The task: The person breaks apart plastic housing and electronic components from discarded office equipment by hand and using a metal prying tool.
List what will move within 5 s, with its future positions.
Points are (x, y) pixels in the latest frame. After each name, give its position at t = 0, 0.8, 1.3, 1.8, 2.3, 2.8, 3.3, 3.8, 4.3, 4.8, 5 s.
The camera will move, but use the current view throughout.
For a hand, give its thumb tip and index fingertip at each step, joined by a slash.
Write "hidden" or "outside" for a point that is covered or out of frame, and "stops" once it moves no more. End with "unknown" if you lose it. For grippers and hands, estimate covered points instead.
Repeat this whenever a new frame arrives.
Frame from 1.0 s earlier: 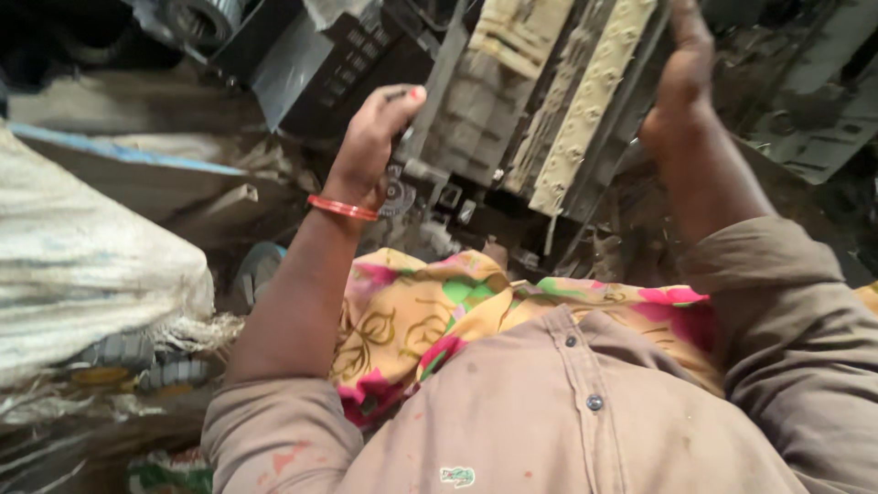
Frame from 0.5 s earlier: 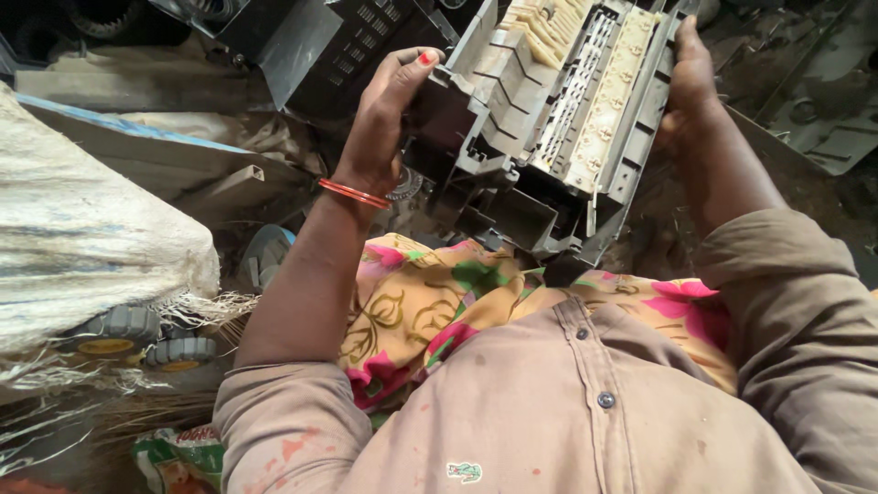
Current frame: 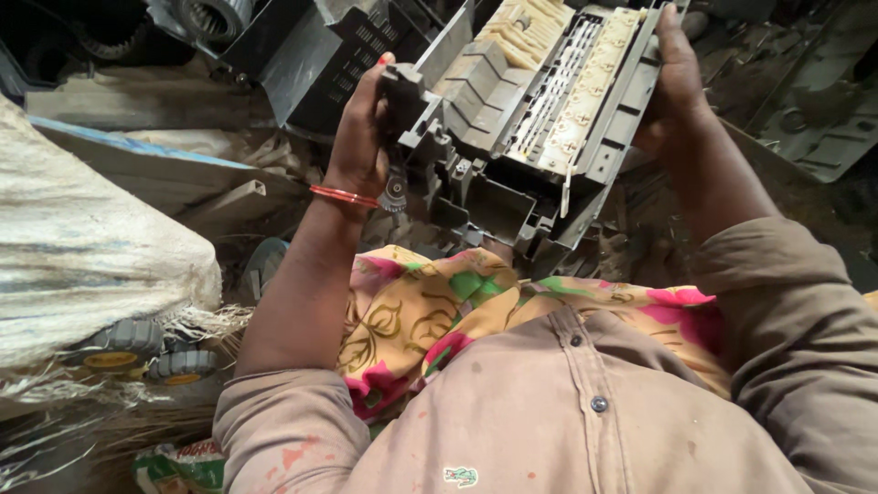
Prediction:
gray plastic printer chassis: (528, 123) (600, 10) (534, 62) (494, 70) (499, 52) (502, 40) (479, 26) (420, 26) (498, 52) (546, 92) (541, 94)
left hand: (376, 63)/(398, 62) (418, 83)/(438, 94) (482, 102)/(497, 103) (457, 98)/(501, 91) (464, 121)/(433, 53) (408, 87)/(404, 53) (356, 81)/(377, 52) (260, 73)/(305, 32) (428, 79)/(427, 60) (515, 128)/(515, 101) (508, 131)/(508, 107)
right hand: (673, 5)/(594, 23) outside (523, 114)/(591, 15) (490, 156)/(550, 31) (473, 174)/(539, 69) (471, 185)/(515, 104) (460, 185)/(490, 104) outside (593, 18)/(579, 19) (588, 37)/(586, 15) (574, 45)/(584, 11)

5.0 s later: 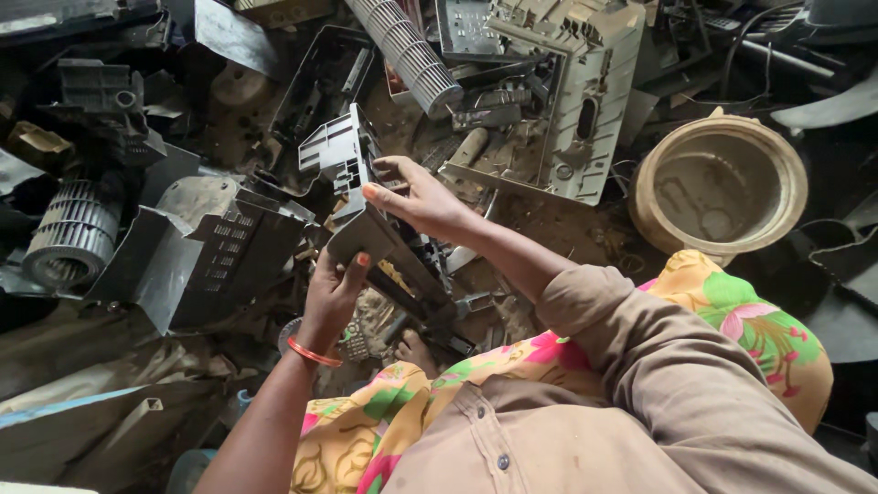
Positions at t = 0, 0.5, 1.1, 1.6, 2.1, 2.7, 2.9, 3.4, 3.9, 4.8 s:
gray plastic printer chassis: (373, 224) (369, 224) (372, 227) (373, 225) (373, 198) (372, 204) (368, 197) (370, 201) (363, 198) (355, 202)
round beige pot: (719, 187) (719, 187) (719, 187) (719, 187) (719, 187) (736, 179) (741, 176) (708, 147) stops
left hand: (363, 258)/(360, 240) (368, 262)/(360, 241) (392, 273)/(380, 245) (392, 273)/(379, 243) (387, 267)/(378, 240) (377, 256)/(365, 230) (373, 252)/(365, 229) (375, 251)/(364, 226) (370, 251)/(360, 227) (365, 253)/(354, 228)
right hand: (368, 190)/(376, 163) (357, 205)/(365, 155) (351, 212)/(355, 157) (353, 210)/(352, 172) (377, 177)/(385, 135) (643, 178)/(678, 171) (643, 181)/(662, 175) (647, 178)/(651, 173) (606, 165)/(615, 163) (547, 223)/(552, 230)

